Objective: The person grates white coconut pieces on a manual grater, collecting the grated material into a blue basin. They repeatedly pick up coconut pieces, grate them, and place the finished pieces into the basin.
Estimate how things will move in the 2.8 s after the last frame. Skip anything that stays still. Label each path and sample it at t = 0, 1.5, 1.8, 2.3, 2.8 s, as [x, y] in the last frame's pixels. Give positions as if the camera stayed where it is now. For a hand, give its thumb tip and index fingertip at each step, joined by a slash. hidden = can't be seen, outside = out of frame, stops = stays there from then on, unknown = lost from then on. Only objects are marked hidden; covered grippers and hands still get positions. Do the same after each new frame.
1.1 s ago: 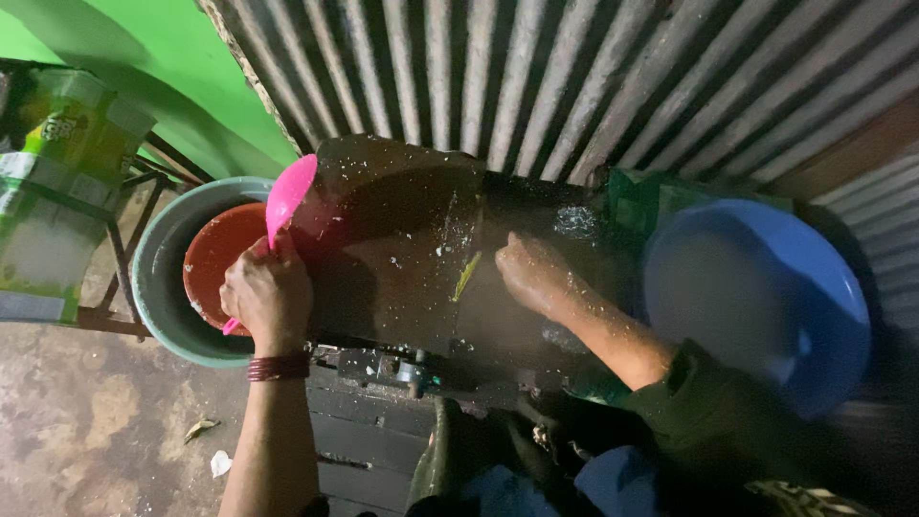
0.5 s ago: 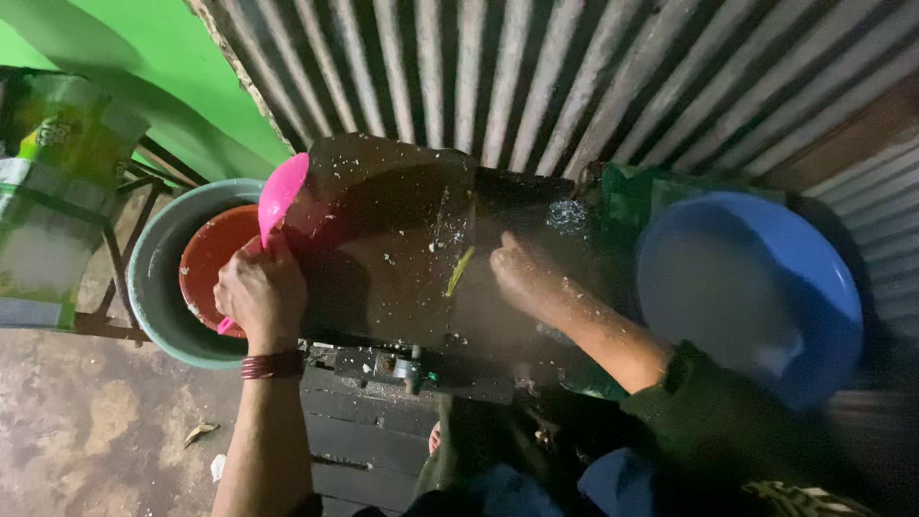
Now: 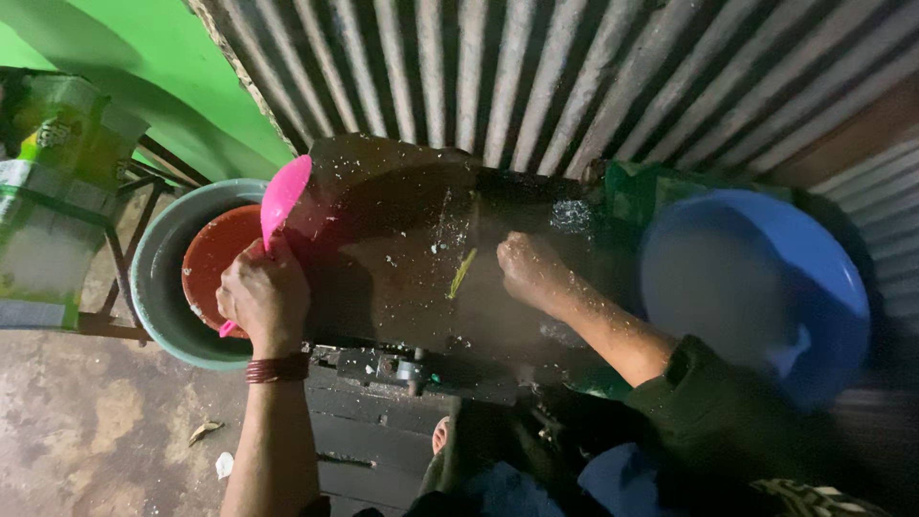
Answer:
right hand: [509, 262]/[503, 263] [507, 271]/[504, 270] [508, 270]/[507, 276] [490, 269]/[497, 283] [501, 288]/[494, 291]

